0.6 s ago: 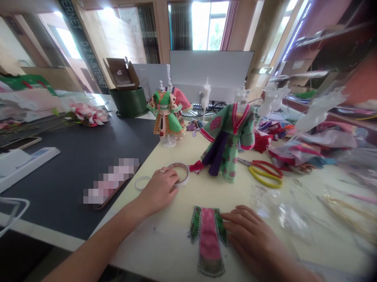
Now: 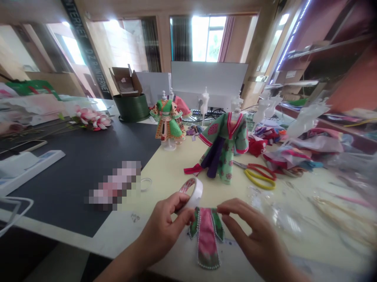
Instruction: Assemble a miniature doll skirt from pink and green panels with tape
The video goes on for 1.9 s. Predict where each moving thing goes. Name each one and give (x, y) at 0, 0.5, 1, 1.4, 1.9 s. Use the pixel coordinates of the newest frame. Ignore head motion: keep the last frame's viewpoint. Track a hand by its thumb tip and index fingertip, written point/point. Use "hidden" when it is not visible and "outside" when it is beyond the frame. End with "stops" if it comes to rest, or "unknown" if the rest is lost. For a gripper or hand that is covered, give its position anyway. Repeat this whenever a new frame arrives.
roll of white double-sided tape: (190, 194) (192, 222) (184, 255) (180, 268) (173, 255)
left hand: (194, 208)/(194, 212) (199, 242)/(201, 239) (192, 277)/(202, 242) outside/(197, 280) (179, 270)/(180, 275)
right hand: (225, 216)/(219, 214) (214, 234)/(210, 239) (220, 267)/outside outside (252, 275)/outside

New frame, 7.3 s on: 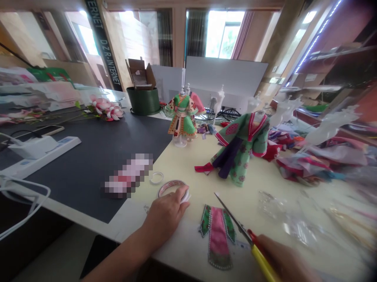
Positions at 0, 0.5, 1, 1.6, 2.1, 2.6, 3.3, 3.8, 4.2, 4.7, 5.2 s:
scissors with red and yellow handles: hidden hidden hidden (257, 263) (297, 228) (278, 180) (275, 179) stops
small piece of white tape: hidden hidden (214, 222) (215, 222) (208, 202) (209, 210) (220, 222) (223, 227) (225, 234) (233, 211) (227, 208)
left hand: (185, 201)/(187, 190) (195, 206)/(197, 201) (215, 217)/(213, 222) (217, 212)/(215, 222) (205, 199)/(205, 201) (207, 208)/(207, 209) (222, 224)/(221, 226) (219, 228)/(224, 228) (219, 231)/(226, 232) (223, 228)/(228, 225) (224, 225)/(227, 222)

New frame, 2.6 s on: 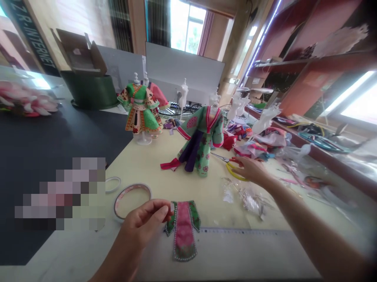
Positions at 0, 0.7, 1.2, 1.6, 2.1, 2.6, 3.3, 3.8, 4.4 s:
small piece of white tape: (171, 208) (181, 216) (182, 221) (185, 227) (195, 201) (191, 198) stops
left hand: (168, 206)/(169, 207) (183, 219)/(183, 220) (180, 223)/(185, 223) (181, 226)/(186, 225) (185, 222)/(190, 217) (186, 218)/(190, 215) (187, 215)/(191, 211) (187, 217)/(191, 211) (189, 219)/(192, 211)
right hand: (233, 166)/(234, 162) (205, 199)/(200, 198) (191, 222)/(189, 230) (191, 228)/(189, 234) (203, 202)/(200, 204) (200, 199)/(195, 204) (197, 198)/(194, 206) stops

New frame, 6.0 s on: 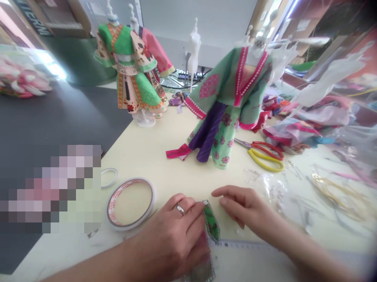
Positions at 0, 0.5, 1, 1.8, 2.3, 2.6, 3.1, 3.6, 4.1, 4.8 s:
small green beaded fabric panel: (212, 222) (212, 222) (212, 222) (212, 222) (212, 222) (212, 222) (212, 222) (193, 199) (176, 188) (198, 187)
small piece of white tape: (206, 202) (206, 202) (206, 202) (206, 202) (206, 202) (203, 200) (198, 195) (192, 190) (180, 183) (211, 179)
left hand: (208, 243)/(210, 220) (207, 241)/(209, 218) (206, 239)/(210, 216) (204, 237)/(210, 220) (206, 239)/(210, 221) (206, 241)/(208, 221) (207, 240)/(206, 222) (186, 235)/(194, 215) (173, 215)/(181, 206) (196, 196)/(197, 201)
right hand: (218, 199)/(210, 200) (217, 217)/(211, 218) (218, 217)/(210, 215) (216, 215)/(208, 213) (215, 213)/(211, 217) (212, 216)/(206, 214) (211, 216)/(205, 214) (223, 202)/(212, 188) (226, 201)/(215, 193) (225, 202)/(215, 194)

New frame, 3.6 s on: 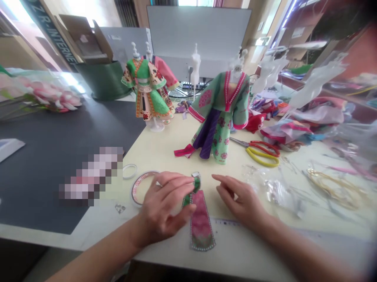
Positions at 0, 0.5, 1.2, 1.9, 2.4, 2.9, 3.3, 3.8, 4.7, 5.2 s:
roll of white double-sided tape: (146, 188) (146, 188) (146, 188) (146, 188) (146, 188) (146, 188) (152, 185) (156, 190) (162, 223) (159, 221)
small green beaded fabric panel: (196, 183) (183, 176) (201, 176) (213, 206) (212, 210) stops
small piece of white tape: (195, 175) (186, 171) (210, 169) (213, 192) (209, 192) (210, 192) (210, 192) (210, 192) hidden hidden
left hand: (191, 205)/(196, 189) (181, 191)/(187, 185) (198, 179)/(199, 184) (203, 203)/(211, 200) (212, 219)/(219, 211) (194, 212)/(200, 204) (161, 193)/(160, 195) (155, 203)/(159, 184) (168, 250)/(168, 218) (169, 249)/(174, 220)
right hand: (221, 187)/(212, 178) (223, 186)/(214, 180) (221, 185)/(214, 180) (218, 197)/(222, 207) (220, 194)/(218, 198) (220, 196)/(216, 202) (221, 190)/(218, 196) (220, 185)/(217, 189) (189, 236)/(185, 231) (186, 233)/(187, 238)

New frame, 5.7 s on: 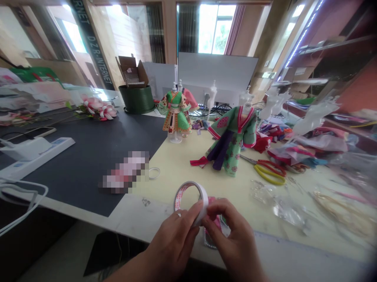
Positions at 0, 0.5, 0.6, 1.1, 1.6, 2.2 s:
left hand: (193, 227)/(202, 202) (195, 227)/(203, 202) (195, 227)/(202, 202) (195, 226)/(203, 202) (195, 228)/(202, 201) (195, 224)/(198, 215)
right hand: (207, 216)/(208, 218) (209, 218)/(207, 218) (209, 218)/(207, 218) (209, 218)/(210, 222) (211, 218)/(214, 214) (216, 221)/(221, 216)

